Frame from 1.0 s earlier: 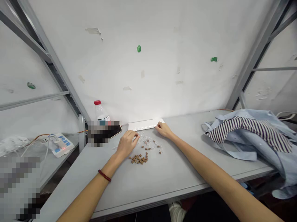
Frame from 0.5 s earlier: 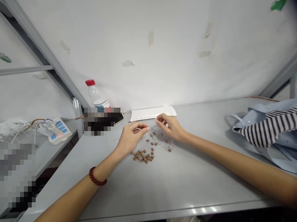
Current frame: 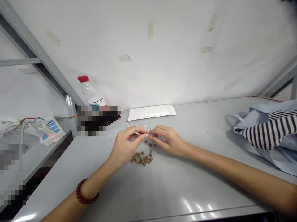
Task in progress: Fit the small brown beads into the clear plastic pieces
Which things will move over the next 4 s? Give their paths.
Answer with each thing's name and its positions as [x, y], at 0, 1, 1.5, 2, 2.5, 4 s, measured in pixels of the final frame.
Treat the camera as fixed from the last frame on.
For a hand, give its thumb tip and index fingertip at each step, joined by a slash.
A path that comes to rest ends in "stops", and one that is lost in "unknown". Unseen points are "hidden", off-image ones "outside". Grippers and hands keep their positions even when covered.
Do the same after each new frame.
small brown bead: [149, 134] [148, 141] hidden hidden hidden hidden
small clear plastic piece: [151, 134] [149, 140] [147, 140] [158, 128] hidden hidden
small clear plastic piece: hidden hidden hidden hidden [153, 128] [150, 139]
left hand: [147, 134]/[147, 134] [150, 145]/[145, 146] [150, 140]/[145, 146] [149, 146]/[153, 146] [146, 138]/[147, 139] [150, 142]/[145, 143]
right hand: [151, 138]/[148, 138] [154, 142]/[151, 143] [156, 139]/[150, 144] [160, 128]/[159, 130] [154, 129]/[154, 131] [149, 138]/[147, 143]

